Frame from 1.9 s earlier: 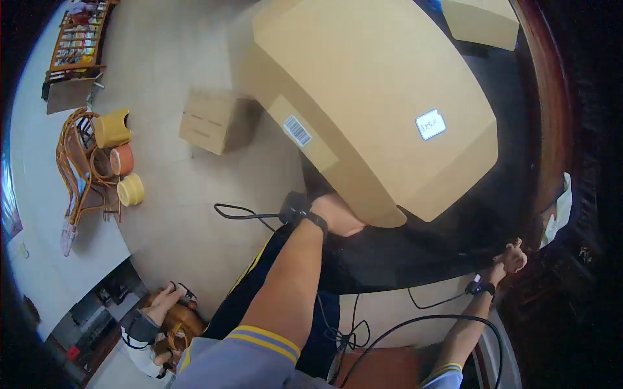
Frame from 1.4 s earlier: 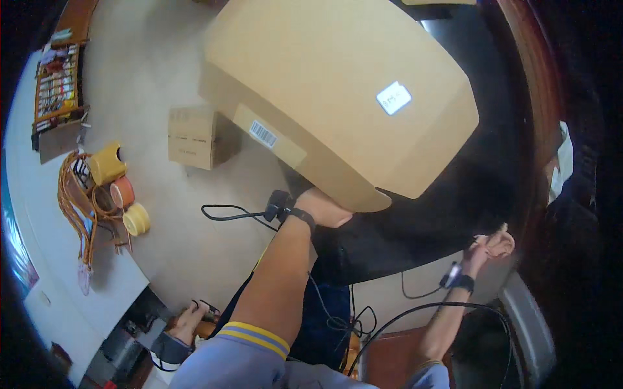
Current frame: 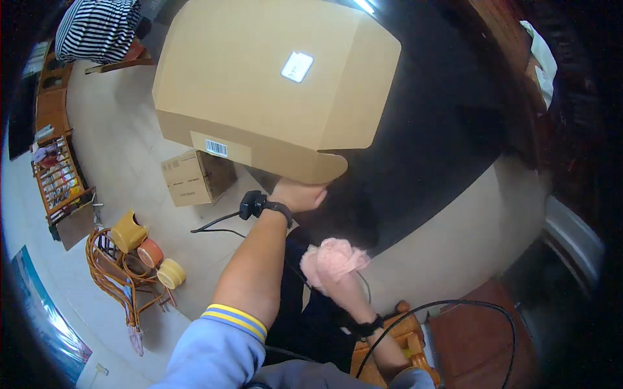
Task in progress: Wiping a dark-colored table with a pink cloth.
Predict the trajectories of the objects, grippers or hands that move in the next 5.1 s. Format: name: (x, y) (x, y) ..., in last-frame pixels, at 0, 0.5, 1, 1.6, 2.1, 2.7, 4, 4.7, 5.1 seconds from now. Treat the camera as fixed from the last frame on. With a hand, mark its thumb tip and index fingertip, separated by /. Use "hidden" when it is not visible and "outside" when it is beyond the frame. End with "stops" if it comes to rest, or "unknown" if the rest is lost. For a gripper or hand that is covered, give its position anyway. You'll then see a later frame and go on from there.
pink cloth: (333, 261) (402, 206) (398, 173) (415, 137) (447, 86) (460, 69) (411, 193) (524, 144) (429, 185)
left hand: (323, 193)/(328, 178) (323, 193)/(326, 182) (325, 199)/(325, 191) (326, 205)/(325, 196) (325, 211)/(326, 198) (328, 203)/(331, 184) (317, 182)/(324, 166) (318, 189)/(323, 175) (317, 185)/(322, 169)
right hand: (323, 269)/(326, 255) (406, 214)/(419, 197) (393, 164)/(404, 150) (413, 118)/(421, 108) (446, 62)/(451, 60) (451, 44)/(457, 48) (420, 198)/(428, 194) (515, 176)/(523, 167) (405, 215)/(403, 188)

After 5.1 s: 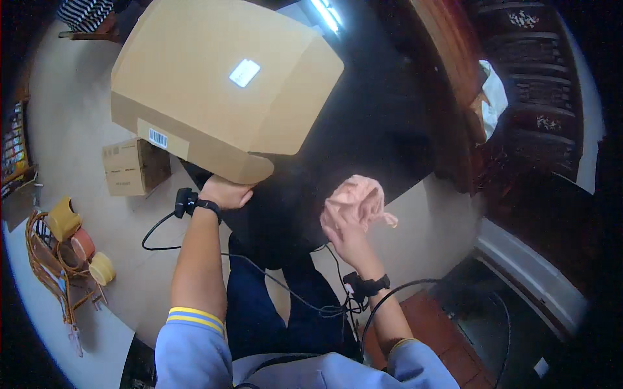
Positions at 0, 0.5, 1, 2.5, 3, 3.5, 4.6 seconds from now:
pink cloth: (354, 203) (332, 196) (342, 176) (382, 95) (406, 137) (397, 162) (347, 196)
left hand: (248, 193)/(254, 179) (250, 194)/(257, 180) (257, 197)/(256, 192) (243, 194)/(244, 182) (239, 188)/(244, 172) (246, 191)/(251, 179) (253, 188)/(256, 178)
right hand: (329, 229)/(328, 204) (330, 216)/(330, 211) (327, 183)/(328, 165) (364, 99)/(369, 71) (413, 132)/(415, 114) (394, 169)/(388, 147) (354, 174)/(358, 163)

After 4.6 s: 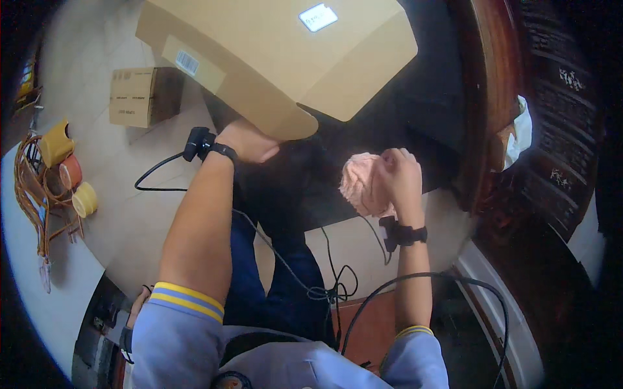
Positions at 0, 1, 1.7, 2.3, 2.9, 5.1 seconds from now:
pink cloth: (366, 183) (408, 152) (400, 150) (397, 146) (392, 156) (287, 232)
left hand: (272, 147)/(277, 138) (263, 148)/(271, 137) (258, 149)/(268, 136) (265, 149)/(272, 136) (270, 148)/(274, 138) (260, 138)/(277, 124)
right hand: (380, 163)/(387, 153) (419, 169)/(422, 173) (394, 154)/(411, 152) (356, 163)/(368, 151) (352, 178)/(353, 162) (248, 245)/(244, 232)

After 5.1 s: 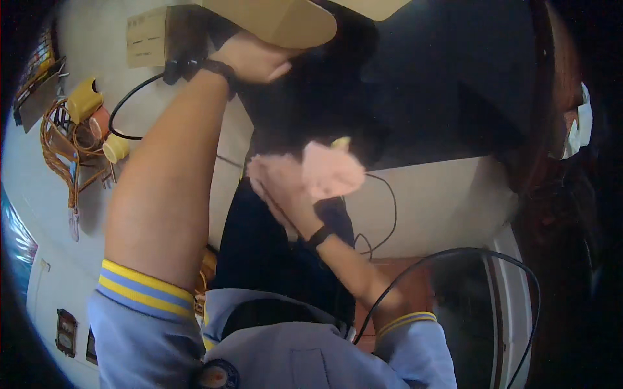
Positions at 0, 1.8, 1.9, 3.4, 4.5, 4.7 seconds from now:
pink cloth: (316, 175) (320, 190) (317, 187) (324, 193) (312, 174) (309, 194)
left hand: (283, 64)/(305, 48) (295, 65)/(313, 50) (295, 65)/(313, 50) (302, 69)/(321, 54) (303, 69)/(325, 52) (308, 72)/(328, 55)
right hand: (271, 186)/(267, 171) (306, 209)/(305, 204) (304, 205)/(303, 200) (323, 211)/(317, 198) (299, 193)/(292, 174) (307, 196)/(300, 182)

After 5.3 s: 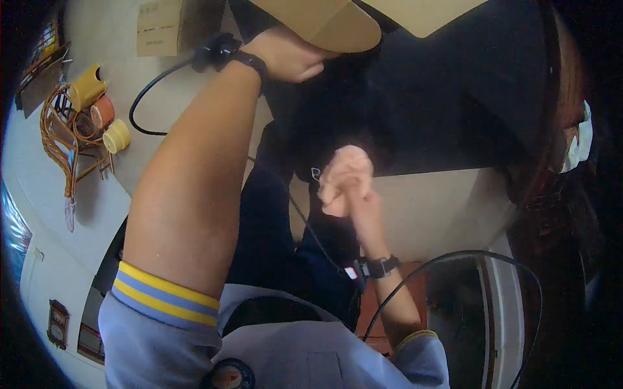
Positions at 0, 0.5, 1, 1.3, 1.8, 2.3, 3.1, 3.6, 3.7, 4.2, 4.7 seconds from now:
pink cloth: (346, 178) (299, 165) (323, 164) (293, 162) (463, 174) (371, 164) (354, 184) (330, 176) (330, 175) (329, 172) (341, 168)
left hand: (316, 63)/(340, 49) (314, 60)/(341, 46) (314, 59)/(340, 45) (319, 59)/(340, 44) (322, 58)/(350, 43) (328, 57)/(356, 44) (335, 57)/(358, 45) (336, 57)/(358, 45) (339, 55)/(361, 43) stops
right hand: (349, 180)/(341, 185) (296, 174)/(312, 183) (316, 171)/(328, 182) (291, 167)/(302, 180) (480, 177)/(476, 179) (348, 179)/(347, 170) (345, 207)/(335, 192) (325, 192)/(321, 182) (327, 193)/(323, 182) (330, 192)/(327, 181) (357, 188)/(359, 184)

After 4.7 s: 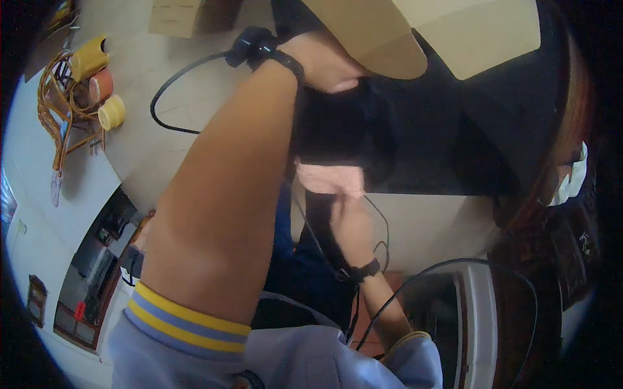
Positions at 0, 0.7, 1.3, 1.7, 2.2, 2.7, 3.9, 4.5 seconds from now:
pink cloth: (331, 179) (485, 185) (458, 150) (467, 139) (484, 145) (487, 166) (471, 164) (309, 92)
left hand: (351, 78)/(373, 70) (348, 77)/(373, 68) (290, 78)/(305, 58) (286, 68)/(300, 57) (295, 77)/(304, 63) (319, 92)/(328, 77) (286, 162)/(297, 161) (287, 165)/(296, 163)
right hand: (344, 200)/(346, 195) (487, 187)/(505, 189) (500, 144)/(524, 154) (493, 129)/(514, 128) (506, 122)/(524, 105) (514, 142)/(529, 120) (467, 163)/(460, 138) (281, 64)/(251, 54)

